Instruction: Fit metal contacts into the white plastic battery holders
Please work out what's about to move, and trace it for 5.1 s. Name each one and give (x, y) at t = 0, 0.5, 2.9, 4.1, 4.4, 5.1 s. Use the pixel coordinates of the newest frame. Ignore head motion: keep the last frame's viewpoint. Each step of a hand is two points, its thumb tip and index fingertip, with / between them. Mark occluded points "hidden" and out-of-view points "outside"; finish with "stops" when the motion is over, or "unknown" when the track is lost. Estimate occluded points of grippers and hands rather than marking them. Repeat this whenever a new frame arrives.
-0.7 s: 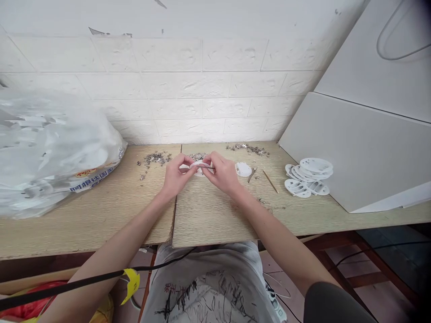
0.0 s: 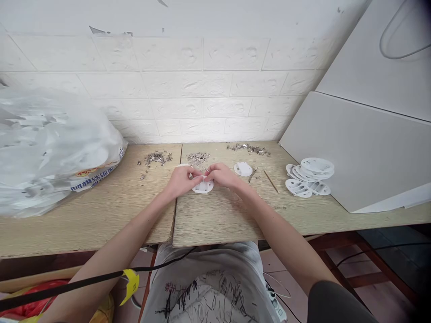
white round battery holder: (203, 185) (203, 189) (192, 195) (261, 185) (258, 178) (272, 175)
white round battery holder: (182, 169) (182, 169) hidden (192, 181) stops
right hand: (206, 180)/(207, 178) (206, 186)/(208, 182) (193, 193)/(184, 191) (264, 190)/(266, 191) (257, 177)/(256, 176) (277, 166)/(270, 170)

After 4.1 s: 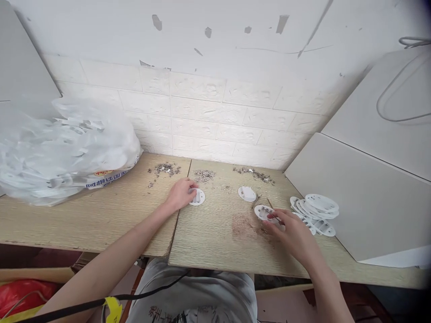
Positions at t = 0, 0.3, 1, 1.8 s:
white round battery holder: (265, 214) (263, 206) (276, 206) (274, 206)
white round plastic disc: (247, 193) (247, 193) (247, 193) (246, 170)
right hand: (267, 219)/(269, 221) (261, 204)/(260, 203) (282, 197)/(275, 199) (251, 167)/(241, 173)

